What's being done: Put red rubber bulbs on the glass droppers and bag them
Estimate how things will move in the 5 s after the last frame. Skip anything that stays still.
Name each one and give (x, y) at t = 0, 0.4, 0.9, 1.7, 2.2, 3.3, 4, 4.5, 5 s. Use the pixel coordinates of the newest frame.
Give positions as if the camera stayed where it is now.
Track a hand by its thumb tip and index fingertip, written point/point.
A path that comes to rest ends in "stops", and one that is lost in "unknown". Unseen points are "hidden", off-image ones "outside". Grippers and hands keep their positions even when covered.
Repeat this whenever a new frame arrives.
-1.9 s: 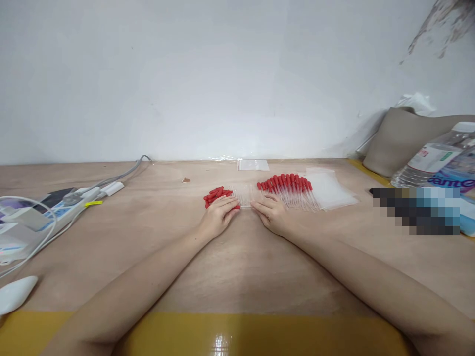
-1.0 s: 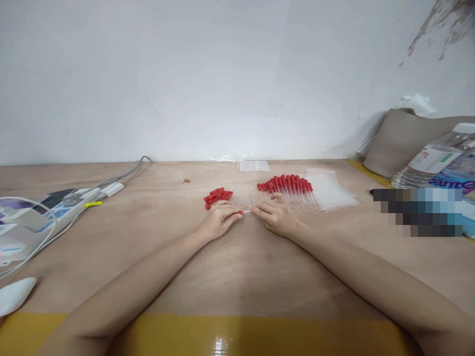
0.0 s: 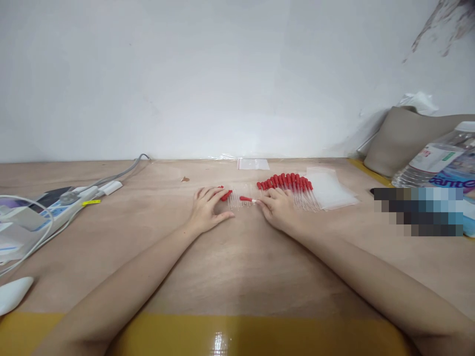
red rubber bulb: (246, 199) (261, 183) hidden hidden hidden hidden hidden hidden hidden
red rubber bulb: hidden hidden hidden (220, 206) (233, 217) (242, 213) (243, 216) (242, 214) (242, 213)
glass dropper tube: hidden hidden (251, 199) (257, 198) (259, 211) (254, 212) (255, 218) (254, 217) (254, 213)
left hand: (236, 215)/(231, 192) (231, 209)/(226, 199) (224, 199)/(223, 198) (218, 207)/(218, 206) (235, 220)/(237, 212) (242, 214)/(247, 210) (245, 219)/(247, 217) (243, 217)/(246, 215) (245, 216)/(246, 210)
right hand: (258, 200)/(261, 204) (267, 185)/(268, 189) (252, 190)/(257, 193) (258, 190)/(259, 192) (269, 212)/(264, 212) (262, 214)/(251, 213) (259, 217)/(252, 216) (256, 217)/(255, 219) (254, 214)/(250, 212)

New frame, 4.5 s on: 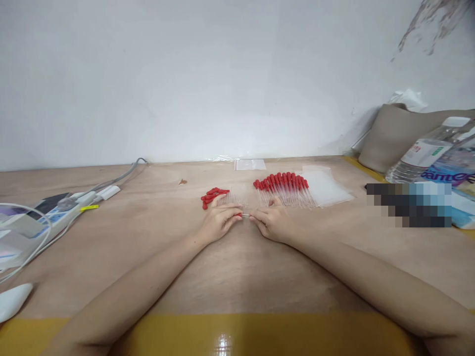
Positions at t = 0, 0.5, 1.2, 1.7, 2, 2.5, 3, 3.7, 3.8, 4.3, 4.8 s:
red rubber bulb: (239, 215) (239, 213) (237, 215) (236, 215) (244, 199) (256, 184) hidden hidden hidden hidden hidden
glass dropper tube: (251, 217) (251, 213) (251, 216) (250, 217) (257, 204) (260, 197) hidden hidden hidden hidden hidden
red rubber bulb: hidden hidden hidden hidden (226, 211) (226, 210) (225, 206) (230, 204) (232, 206) (236, 211) (236, 214)
glass dropper tube: hidden hidden hidden hidden hidden hidden (244, 200) (255, 201) (252, 206) (248, 210) (248, 212)
left hand: (240, 217)/(243, 215) (242, 216)/(243, 210) (244, 217)/(241, 216) (244, 220)/(241, 213) (233, 215)/(230, 206) (228, 212)/(226, 208) (226, 208)/(229, 205) (231, 206)/(234, 204) (233, 207)/(236, 204) (235, 213)/(240, 208) (239, 218)/(240, 215)
right hand: (253, 216)/(252, 218) (250, 213)/(247, 212) (250, 214)/(255, 220) (247, 216)/(250, 221) (259, 204)/(260, 207) (261, 187)/(264, 185) (244, 194)/(247, 192) (257, 204)/(251, 200) (257, 210)/(251, 207) (258, 213)/(247, 209) (257, 211)/(247, 212)

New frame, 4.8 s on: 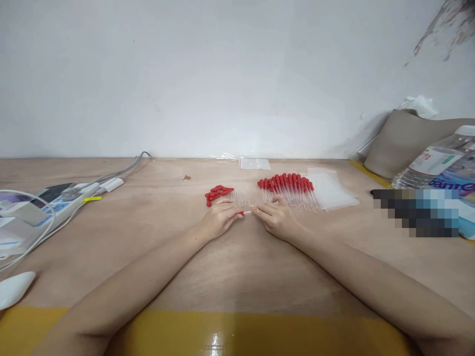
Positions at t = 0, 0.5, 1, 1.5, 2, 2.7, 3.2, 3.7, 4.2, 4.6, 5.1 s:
red rubber bulb: (240, 213) (240, 209) (242, 212) (239, 210) (242, 212) (261, 184) hidden hidden hidden hidden hidden
glass dropper tube: (252, 211) (252, 210) (252, 213) (254, 211) (254, 212) (264, 197) hidden hidden hidden hidden hidden
red rubber bulb: hidden hidden hidden hidden hidden hidden (219, 195) (224, 195) (227, 193) (239, 207) (241, 209)
glass dropper tube: hidden hidden hidden hidden hidden hidden (248, 199) (252, 196) (258, 204) (254, 206) (252, 209)
left hand: (243, 216)/(244, 214) (241, 213)/(245, 208) (244, 215)/(248, 209) (240, 216)/(240, 202) (241, 214)/(246, 211) (227, 204)/(219, 201) (224, 194)/(223, 191) (224, 194)/(226, 194) (227, 196)/(229, 194) (237, 209)/(243, 205) (242, 212)/(247, 208)
right hand: (261, 211)/(251, 211) (254, 213)/(248, 212) (255, 214)/(248, 212) (254, 212)/(250, 212) (254, 212)/(250, 215) (267, 181)/(271, 184) (248, 192)/(255, 192) (250, 189)/(254, 195) (263, 206)/(258, 205) (265, 208)/(252, 205) (261, 213)/(249, 209)

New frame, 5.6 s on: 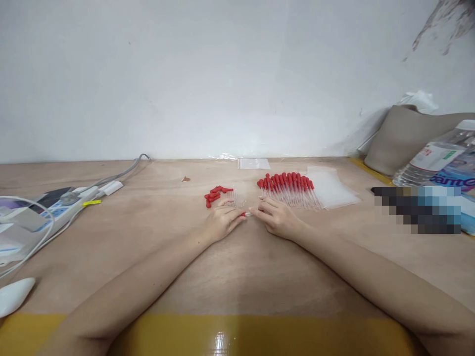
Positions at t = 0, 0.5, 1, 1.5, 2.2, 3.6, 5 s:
red rubber bulb: hidden hidden hidden hidden hidden (226, 190) (237, 208)
glass dropper tube: hidden hidden hidden hidden hidden (248, 197) (251, 209)
left hand: (245, 218)/(248, 214) (244, 215)/(245, 209) (244, 216)/(248, 212) (247, 217)/(251, 213) (245, 216)/(246, 214) (222, 192)/(224, 187) (241, 211)/(241, 209)
right hand: (263, 213)/(250, 213) (256, 213)/(253, 210) (256, 215)/(250, 211) (254, 215)/(249, 217) (256, 213)/(252, 215) (248, 191)/(252, 192) (258, 213)/(253, 210)

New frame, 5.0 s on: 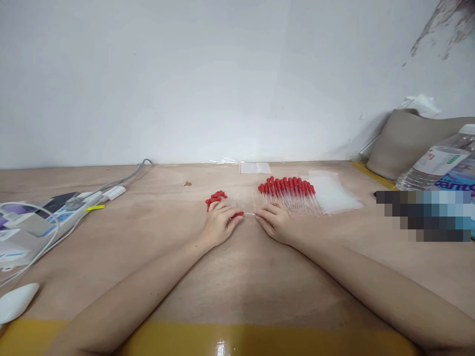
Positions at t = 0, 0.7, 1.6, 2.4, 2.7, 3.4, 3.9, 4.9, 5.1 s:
red rubber bulb: (238, 214) (240, 220) (239, 221) (240, 220) (255, 185) stops
glass dropper tube: (252, 215) (252, 218) (252, 220) (255, 223) (261, 199) hidden hidden hidden hidden
red rubber bulb: hidden hidden hidden hidden hidden (210, 208) (218, 209) (235, 213) (236, 213)
glass dropper tube: hidden hidden hidden hidden hidden hidden (242, 206) (250, 213) (251, 213)
left hand: (242, 217)/(242, 215) (244, 222)/(245, 223) (245, 224)/(245, 221) (242, 225)/(240, 209) (232, 217)/(228, 200) (213, 211)/(214, 205) (216, 213)/(222, 204) (238, 217)/(239, 211) (239, 217)/(240, 212)
right hand: (259, 218)/(254, 216) (261, 218)/(253, 218) (258, 220)/(254, 223) (255, 222)/(258, 225) (260, 191)/(264, 197) (252, 198)/(256, 200) (244, 199)/(249, 202) (263, 216)/(255, 215) (261, 216)/(254, 215)

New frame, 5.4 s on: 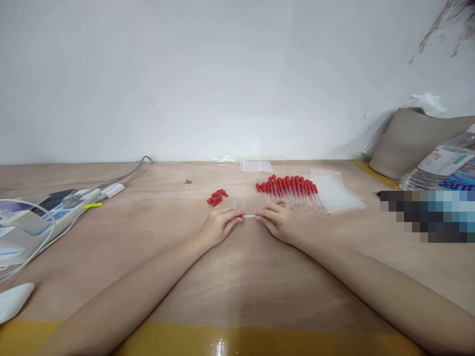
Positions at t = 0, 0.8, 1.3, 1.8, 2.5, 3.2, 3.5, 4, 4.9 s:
red rubber bulb: (240, 217) (241, 224) (240, 221) (240, 219) (255, 187) stops
glass dropper tube: (252, 217) (253, 224) (253, 222) (253, 220) (258, 200) hidden hidden hidden hidden
red rubber bulb: hidden hidden hidden hidden hidden (220, 201) (222, 209) (242, 211) (242, 213)
glass dropper tube: hidden hidden hidden hidden hidden (242, 203) (250, 201) (257, 214) (256, 213)
left hand: (242, 220)/(245, 215) (245, 227)/(247, 223) (246, 224)/(245, 222) (246, 223)/(246, 214) (230, 211)/(223, 197) (218, 202)/(225, 196) (219, 200)/(225, 192) (239, 217)/(241, 214) (239, 215)/(245, 210)
right hand: (260, 218)/(255, 216) (256, 223)/(254, 227) (257, 222)/(251, 222) (254, 221)/(251, 221) (261, 195)/(260, 193) (243, 196)/(246, 196) (247, 190)/(250, 194) (265, 215)/(261, 214) (262, 216)/(259, 215)

